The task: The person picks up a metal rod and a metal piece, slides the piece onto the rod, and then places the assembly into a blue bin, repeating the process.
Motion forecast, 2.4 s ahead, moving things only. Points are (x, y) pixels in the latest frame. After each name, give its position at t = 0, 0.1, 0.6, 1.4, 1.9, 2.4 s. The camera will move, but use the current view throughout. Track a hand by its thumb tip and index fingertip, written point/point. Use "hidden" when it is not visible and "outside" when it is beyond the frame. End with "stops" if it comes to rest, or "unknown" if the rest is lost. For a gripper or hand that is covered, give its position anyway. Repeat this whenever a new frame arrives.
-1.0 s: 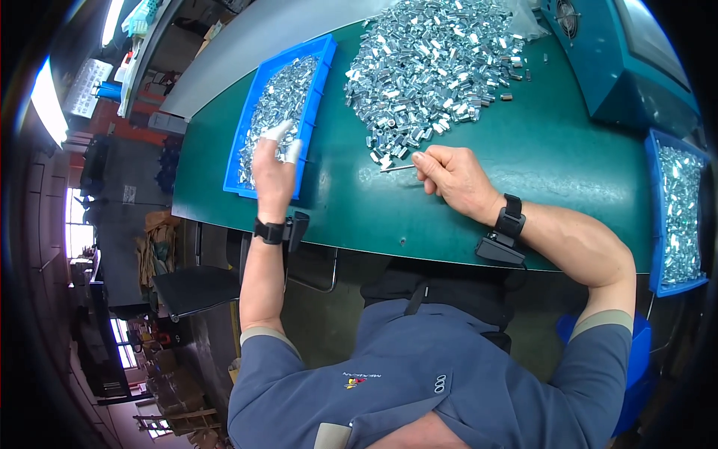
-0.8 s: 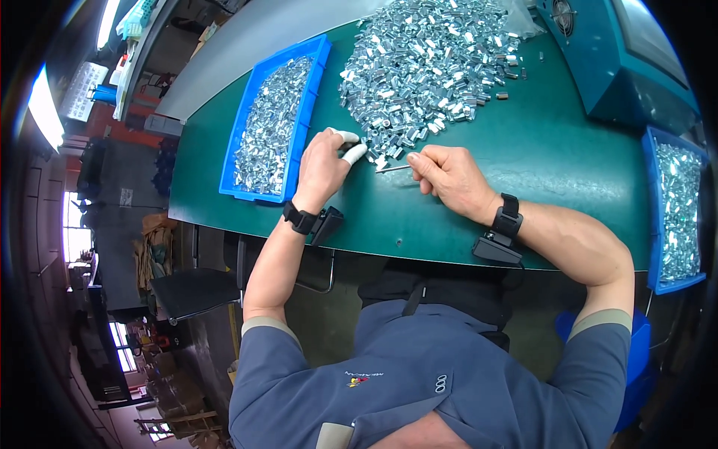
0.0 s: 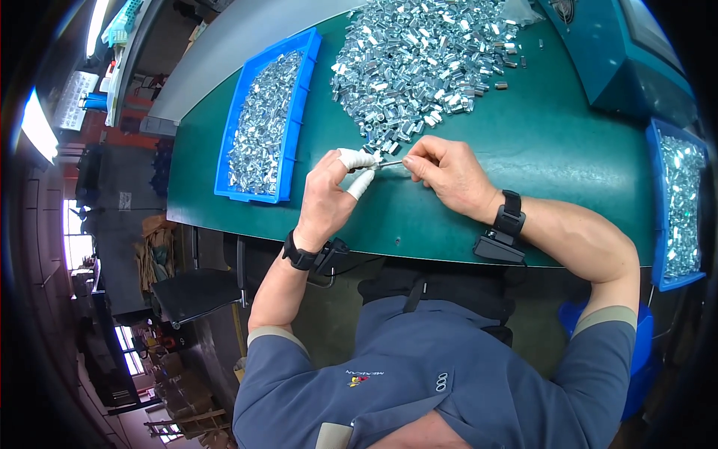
thin metal rod: (389, 163) (389, 164) (394, 170) (392, 157) (398, 164) (396, 149)
small silver metal piece: (368, 167) (367, 168) (387, 171) hidden hidden hidden
small silver metal piece: hidden hidden hidden (368, 154) (391, 165) hidden
left hand: (370, 175)/(369, 162) (374, 176)/(374, 164) (384, 180)/(383, 169) (362, 162)/(363, 146) (383, 172)/(377, 163) (339, 162)/(334, 154)
right hand: (406, 160)/(409, 166) (405, 161)/(408, 167) (403, 164)/(414, 181) (408, 147)/(416, 170) (406, 162)/(409, 171) (411, 144)/(416, 161)

